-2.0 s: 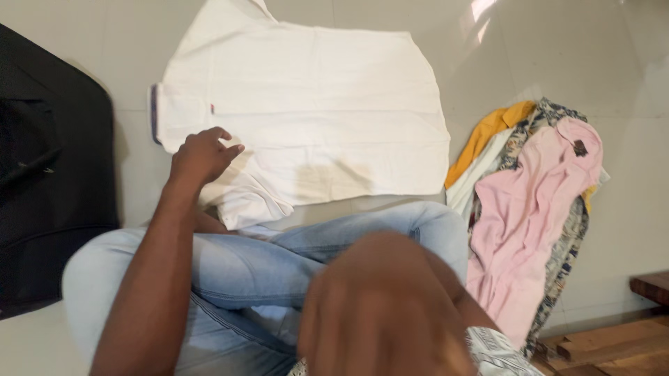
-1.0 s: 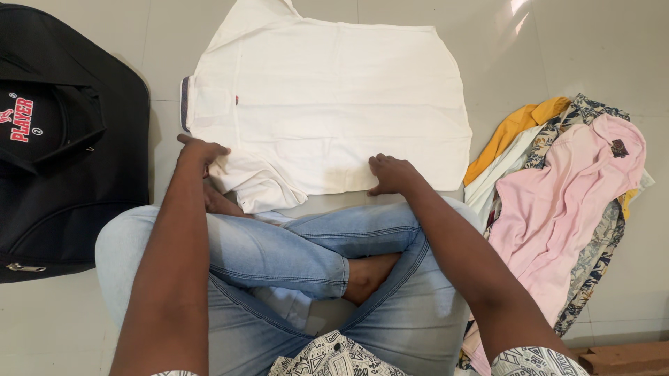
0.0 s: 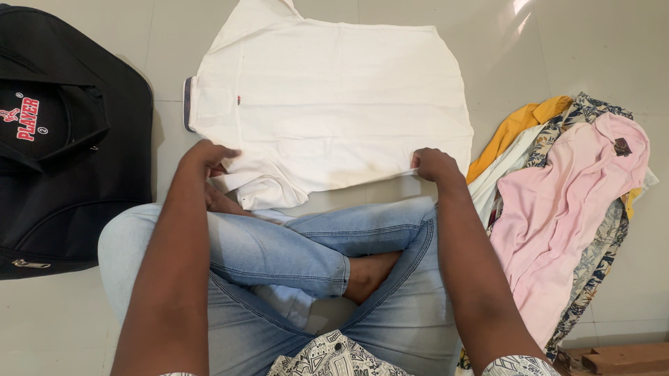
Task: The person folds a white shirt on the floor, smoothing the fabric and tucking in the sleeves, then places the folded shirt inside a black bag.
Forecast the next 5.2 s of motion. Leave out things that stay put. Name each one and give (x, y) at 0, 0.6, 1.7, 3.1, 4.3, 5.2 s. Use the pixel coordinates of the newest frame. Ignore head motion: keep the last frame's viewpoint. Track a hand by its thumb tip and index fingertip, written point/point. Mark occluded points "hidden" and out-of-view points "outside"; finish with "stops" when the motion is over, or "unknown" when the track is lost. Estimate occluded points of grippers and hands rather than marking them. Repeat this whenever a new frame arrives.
white shirt: (332, 109) (332, 105) (331, 104) (335, 94) (319, 80) (314, 86)
left hand: (236, 150)/(225, 156) (228, 155)/(217, 155) (213, 151)/(218, 144) (212, 116)/(218, 101) (210, 114)/(198, 119) (198, 113)/(186, 111)
right hand: (424, 170)/(417, 170) (436, 170)/(431, 167) (458, 168)/(455, 165) (282, 185)/(267, 159) (486, 116)/(486, 113) (471, 136)/(487, 125)

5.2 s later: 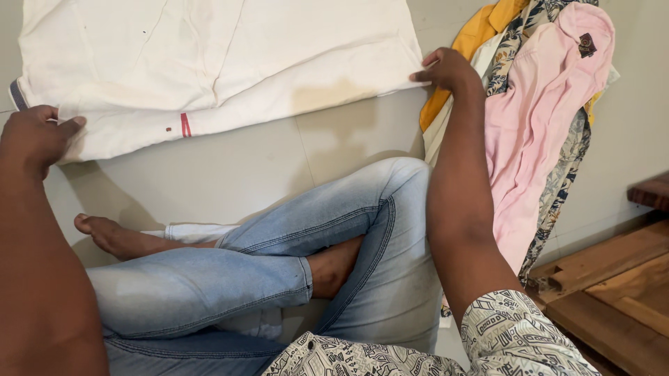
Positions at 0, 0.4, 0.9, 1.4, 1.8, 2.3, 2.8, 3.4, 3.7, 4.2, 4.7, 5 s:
white shirt: (222, 57) (233, 55) (224, 50) (226, 50) (233, 47) (245, 46) (221, 60) (257, 67) (242, 65) (228, 63) (239, 82) (250, 74)
left hand: (84, 124)/(66, 125) (104, 95)/(80, 57) (377, 85)/(375, 58) (389, 50)/(384, 41) (397, 97)/(403, 79) (382, 124)/(389, 93) (314, 151)/(322, 123) (125, 141)/(92, 129) (113, 150)/(84, 140) (102, 157)/(79, 154) (90, 185)/(82, 185) (151, 81)/(139, 76)
right hand: (415, 80)/(428, 64) (428, 85)/(433, 58) (412, 43)/(422, 34) (377, 92)/(368, 82) (427, 53)/(419, 46) (415, 61)/(423, 24) (386, 58)/(386, 42) (349, 104)/(363, 99) (349, 108)/(369, 100) (323, 99)/(341, 90) (324, 130)/(343, 120) (303, 132)/(320, 122)

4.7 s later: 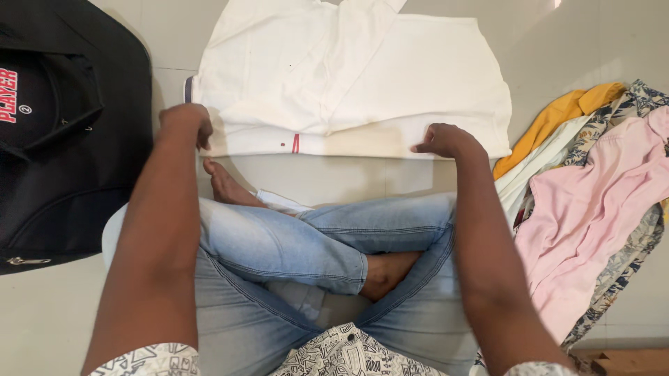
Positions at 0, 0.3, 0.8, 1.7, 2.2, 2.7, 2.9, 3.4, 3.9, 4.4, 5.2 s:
white shirt: (350, 86) (365, 81) (361, 64) (367, 74) (352, 75) (356, 79) (362, 86) (356, 77) (357, 77) (358, 76) (345, 79)
left hand: (203, 139)/(197, 137) (282, 68)/(275, 61) unknown
right hand: (411, 148)/(430, 143) (394, 143)/(410, 138) (379, 138)/(391, 127) (486, 119)/(493, 106) (495, 116)/(512, 115) (517, 111)/(528, 110) (500, 94)/(509, 92) (367, 131)/(367, 96) (506, 109)/(520, 81) (402, 133)/(411, 133) (347, 155)/(356, 141)

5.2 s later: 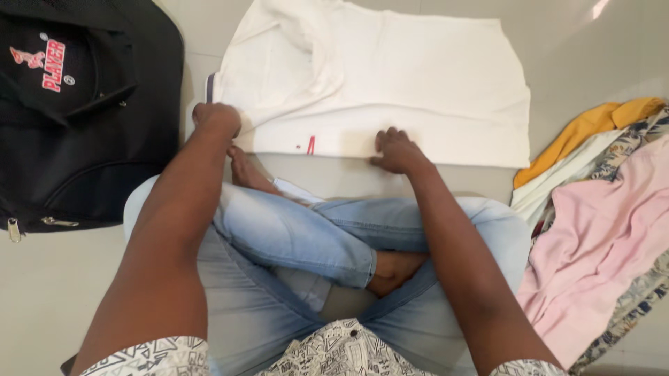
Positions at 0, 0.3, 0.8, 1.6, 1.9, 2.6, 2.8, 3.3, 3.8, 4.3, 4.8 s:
white shirt: (374, 86) (382, 95) (381, 83) (381, 91) (378, 103) (391, 104) (390, 102) (394, 105) (377, 101) (375, 100) (370, 101)
left hand: (229, 134)/(225, 125) (242, 88)/(231, 78) outside (345, 131)/(347, 92) (277, 146)/(264, 126) (281, 131)/(281, 119) (274, 137)/(272, 132) (320, 117)/(312, 102) (371, 93)/(359, 88) (361, 80)/(354, 82) (342, 73)/(334, 67)
right hand: (371, 162)/(380, 149) (358, 147)/(369, 148) (353, 149)/(368, 145) (473, 83)/(433, 88) (437, 110)/(448, 104) (516, 144)/(525, 135) (522, 146)/(528, 133) (532, 144)/(539, 137) (528, 138)/(537, 128) (524, 143)/(540, 119) (531, 126)/(545, 120)

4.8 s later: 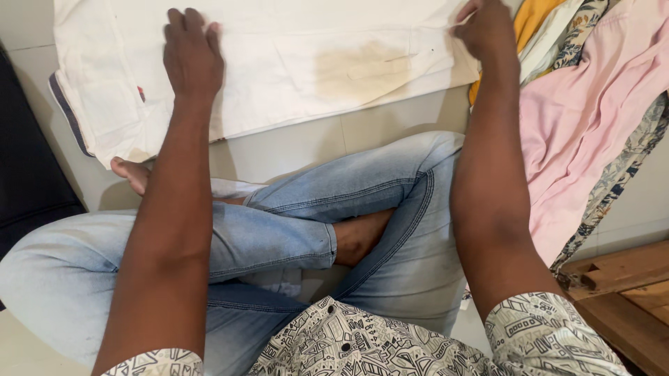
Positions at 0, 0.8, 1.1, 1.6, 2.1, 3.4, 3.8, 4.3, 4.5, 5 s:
white shirt: (263, 54) (258, 53) (262, 57) (260, 47) (256, 56) (268, 50) (259, 47) (270, 41) stops
left hand: (215, 28)/(203, 23) (184, 70)/(145, 52) (185, 67)/(146, 47) (158, 102)/(106, 105) (223, 85)/(181, 65) (235, 76)/(190, 57) (230, 73)/(185, 55) (235, 70)/(189, 52) stops
right hand: (448, 34)/(461, 23) (385, 72)/(411, 50) (385, 73)/(412, 51) (388, 85)/(410, 69) (331, 102)/(347, 79) outside (459, 29)/(452, 57) (425, 51)/(428, 86) (439, 39)/(449, 64) (394, 80)/(416, 64)

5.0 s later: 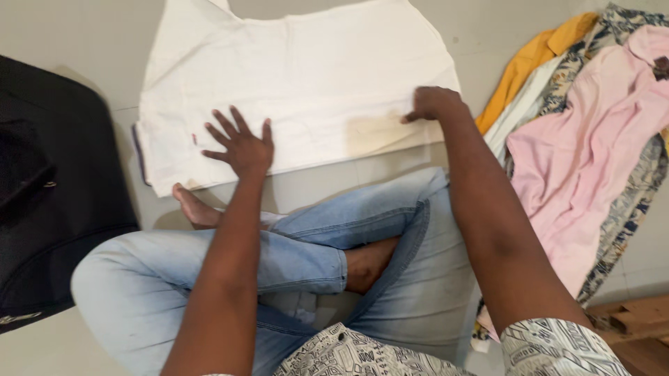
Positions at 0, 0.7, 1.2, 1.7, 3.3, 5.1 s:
white shirt: (298, 96) (291, 110) (293, 106) (289, 103) (290, 101) (264, 101)
left hand: (268, 121)/(230, 107) (225, 127)/(194, 113) (179, 132)/(144, 127) (173, 138)/(133, 135) (220, 104)/(183, 82) (177, 99)/(147, 88)
right hand: (405, 123)/(424, 109) (334, 154)/(342, 94) (360, 99)/(370, 70) (365, 92)/(376, 63) (297, 114)/(295, 80) (412, 34)/(419, 33)

